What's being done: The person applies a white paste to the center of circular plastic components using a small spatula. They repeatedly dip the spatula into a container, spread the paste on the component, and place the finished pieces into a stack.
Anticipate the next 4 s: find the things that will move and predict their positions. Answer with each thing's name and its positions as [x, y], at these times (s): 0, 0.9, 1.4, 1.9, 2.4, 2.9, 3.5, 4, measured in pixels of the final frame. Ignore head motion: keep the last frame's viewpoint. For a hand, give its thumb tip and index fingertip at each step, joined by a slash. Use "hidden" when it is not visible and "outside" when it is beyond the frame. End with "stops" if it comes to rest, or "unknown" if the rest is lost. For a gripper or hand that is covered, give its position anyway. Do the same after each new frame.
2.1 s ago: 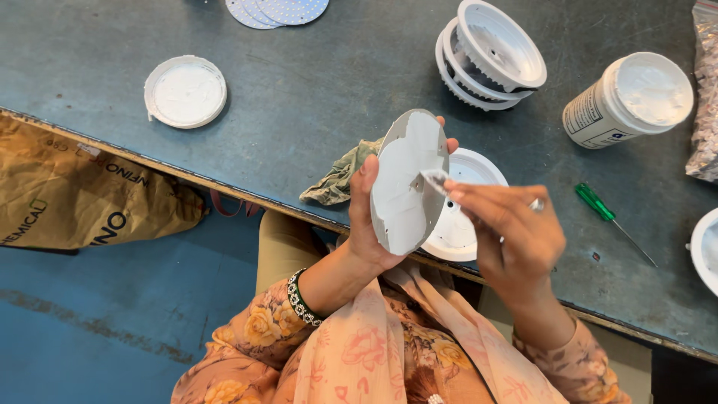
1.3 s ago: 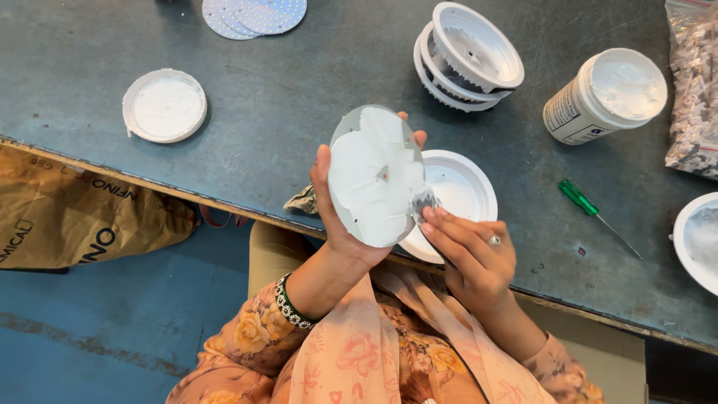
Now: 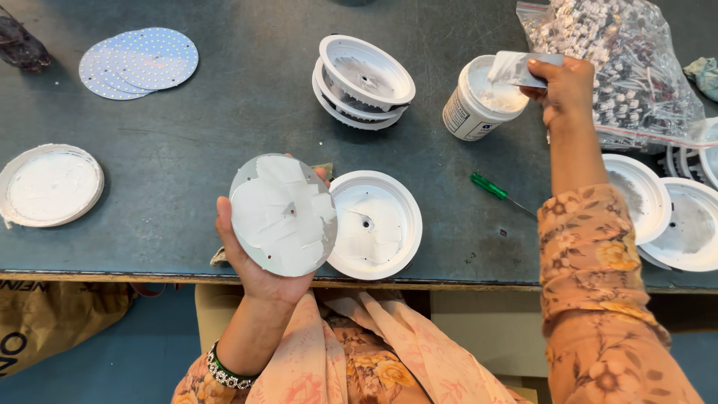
small metal spatula: [523, 68] [431, 168] [392, 183] [364, 187] [363, 189] [371, 190] [358, 224] [353, 177]
round LED board: [284, 214] [397, 167] [343, 180] [331, 183] [321, 179] [328, 179] [317, 182] [343, 197]
left hand: [215, 198]/[285, 158] [342, 136]/[409, 127] [288, 156]/[352, 130] [282, 166]/[337, 131] [272, 158]/[322, 124] [278, 157]/[326, 131] [266, 160]/[309, 124] [304, 183]/[344, 141]
right hand: [531, 63]/[531, 62] [460, 183]/[450, 169] [420, 201]/[406, 189] [389, 203]/[374, 193] [389, 203]/[377, 197] [405, 199]/[386, 189] [393, 229]/[377, 223] [383, 201]/[367, 188]

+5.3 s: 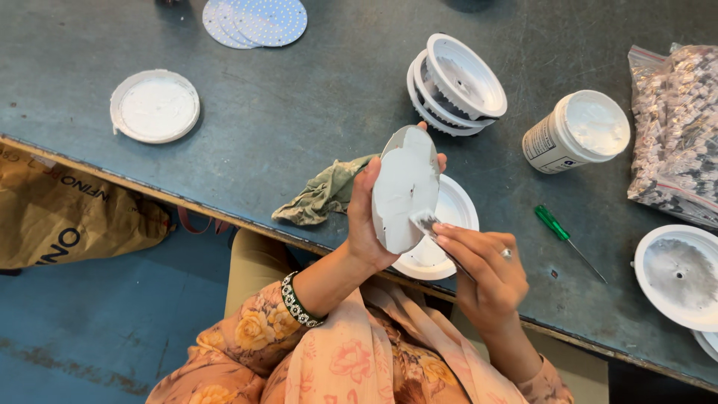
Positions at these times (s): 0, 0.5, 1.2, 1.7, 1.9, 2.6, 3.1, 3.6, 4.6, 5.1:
small metal spatula: [427, 224] [433, 218] [557, 237] [535, 235] [531, 230] [531, 235] [525, 229] [534, 222] [419, 188] [399, 196]
round LED board: [406, 189] [404, 191] [437, 225] [430, 227] [423, 224] [351, 74] [340, 50] stops
white round plastic housing: [435, 227] [435, 227] [435, 227] [435, 227] [426, 226] [352, 73] [339, 47] stops
white round plastic housing: [466, 76] [466, 76] [466, 76] [466, 76] [466, 76] [466, 76] [488, 73] [423, 203] [402, 204] [412, 202]
left hand: [368, 157]/[421, 129] [366, 154]/[421, 134] [449, 266]/[469, 200] [417, 289]/[428, 239] [410, 275]/[425, 267] [369, 124]/[378, 98] [451, 113]/[460, 112] [387, 244]/[399, 223] [383, 172]/[384, 169] [383, 171]/[388, 165]
right hand: [455, 232]/[447, 226] [448, 239]/[442, 231] [573, 248]/[573, 244] [547, 242]/[543, 236] [545, 239]/[542, 234] [544, 244]/[541, 238] [540, 238]/[539, 232] [548, 232]/[545, 224] [439, 207]/[434, 195] [407, 221]/[391, 205]

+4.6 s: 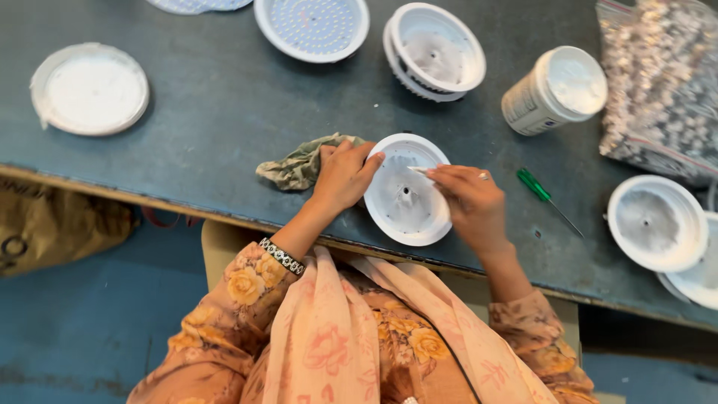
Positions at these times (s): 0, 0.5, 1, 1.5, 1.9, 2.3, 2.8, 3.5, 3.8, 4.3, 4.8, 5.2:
small metal spatula: [423, 171] [403, 180] [490, 160] [604, 78] [596, 91] [623, 72] [650, 68] [450, 170] [417, 175] [447, 164] [402, 165] [396, 155]
white round plastic housing: [408, 190] [422, 185] [428, 184] [437, 184] [435, 183] [430, 184] [430, 183] [419, 174] [415, 174] [415, 175] [406, 172] [402, 173]
right hand: [443, 188]/[439, 176] [413, 205]/[397, 190] [517, 186]/[510, 167] [639, 83]/[615, 78] [617, 93]/[598, 88] [639, 81]/[627, 80] [658, 74]/[666, 70] [459, 181]/[455, 166] [418, 191]/[414, 174] [457, 178]/[449, 166] [420, 176]/[407, 164] [420, 166]/[402, 155]

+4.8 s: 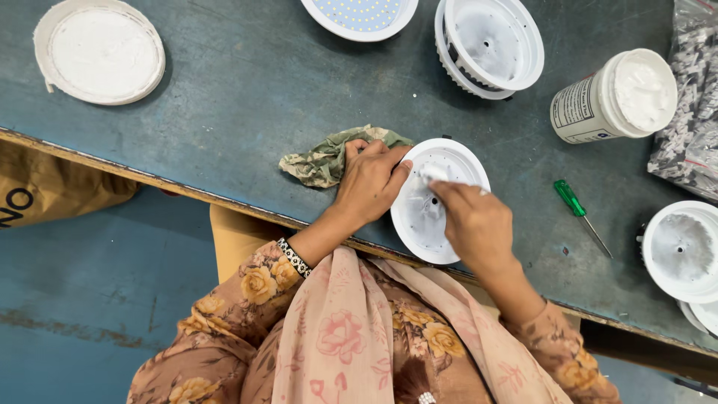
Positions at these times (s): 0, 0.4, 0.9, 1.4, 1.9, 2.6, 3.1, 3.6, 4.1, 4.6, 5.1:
small metal spatula: [430, 182] [424, 170] [436, 167] [454, 221] [460, 197] [452, 215] [436, 181] [433, 202] [421, 195] [404, 213] [435, 206]
right hand: [448, 197]/[436, 182] [449, 185]/[432, 172] [465, 179]/[447, 165] [480, 238]/[459, 224] [478, 212]/[466, 200] [471, 228]/[458, 215] [457, 198]/[447, 186] [461, 214]/[438, 206] [445, 204]/[430, 193] [436, 225]/[411, 214] [460, 212]/[442, 204]

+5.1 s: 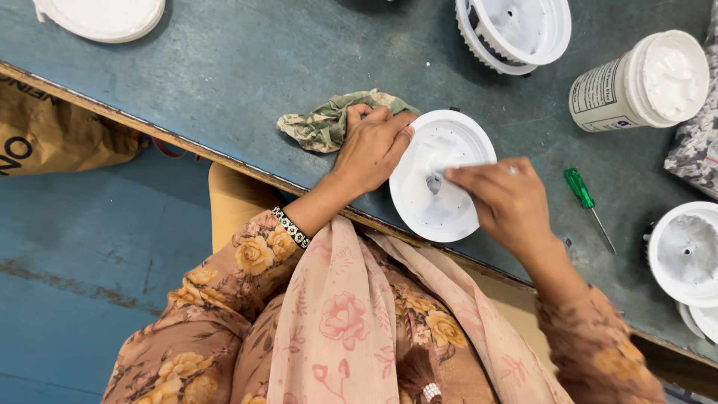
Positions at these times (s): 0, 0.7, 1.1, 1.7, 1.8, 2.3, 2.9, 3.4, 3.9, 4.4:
small metal spatula: [440, 178] [462, 193] [529, 188] [484, 179] [477, 182] [469, 194] [469, 162] [459, 195] [418, 195] [528, 185]
white round plastic housing: [442, 176] [444, 172] [462, 168] [446, 181] [446, 183] [448, 181] [447, 178] [448, 176] [449, 175] [470, 183]
left hand: [409, 130]/[417, 122] [409, 126]/[415, 118] [429, 126]/[417, 114] [434, 133]/[434, 121] [434, 133]/[435, 121] [434, 129]/[433, 123] [430, 127]/[429, 121] [431, 127]/[429, 120] [424, 120]/[426, 117] [432, 113]/[431, 92]
right hand: [466, 186]/[447, 177] [485, 209]/[475, 194] [533, 194]/[534, 184] [495, 202]/[490, 186] [490, 199]/[482, 184] [480, 215]/[467, 198] [485, 183]/[475, 166] [471, 207]/[461, 197] [432, 207]/[417, 191] [543, 189]/[542, 179]

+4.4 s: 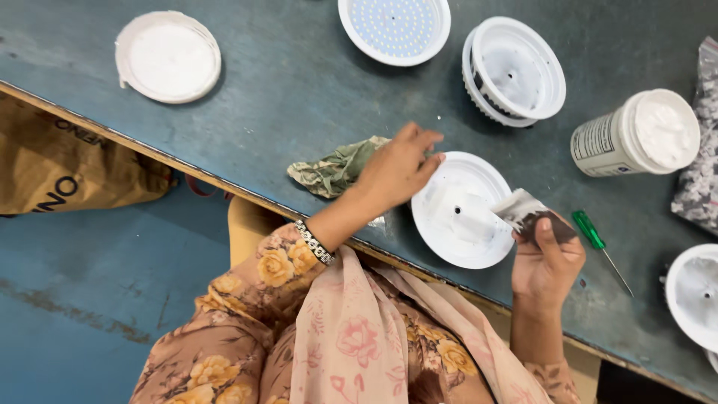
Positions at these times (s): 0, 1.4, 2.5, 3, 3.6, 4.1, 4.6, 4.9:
small metal spatula: [532, 217] [676, 132] [700, 161] [688, 188] [505, 211] [451, 213] [444, 233] [493, 214]
round LED board: hidden outside [318, 65] [415, 160] [437, 184] [437, 179] [406, 151] [452, 182]
left hand: [439, 151]/[437, 133] outside [282, 88]/outside [383, 150]/[416, 90] [383, 168]/[442, 116] [391, 155]/[434, 104] [361, 126]/[387, 85] [423, 160]/[455, 108]
right hand: [546, 220]/[545, 210] [688, 138]/[686, 126] [702, 158]/[705, 148] [706, 182]/[703, 181] [515, 223]/[520, 202] [457, 244]/[459, 229] [467, 261]/[462, 248] [505, 232]/[511, 218]

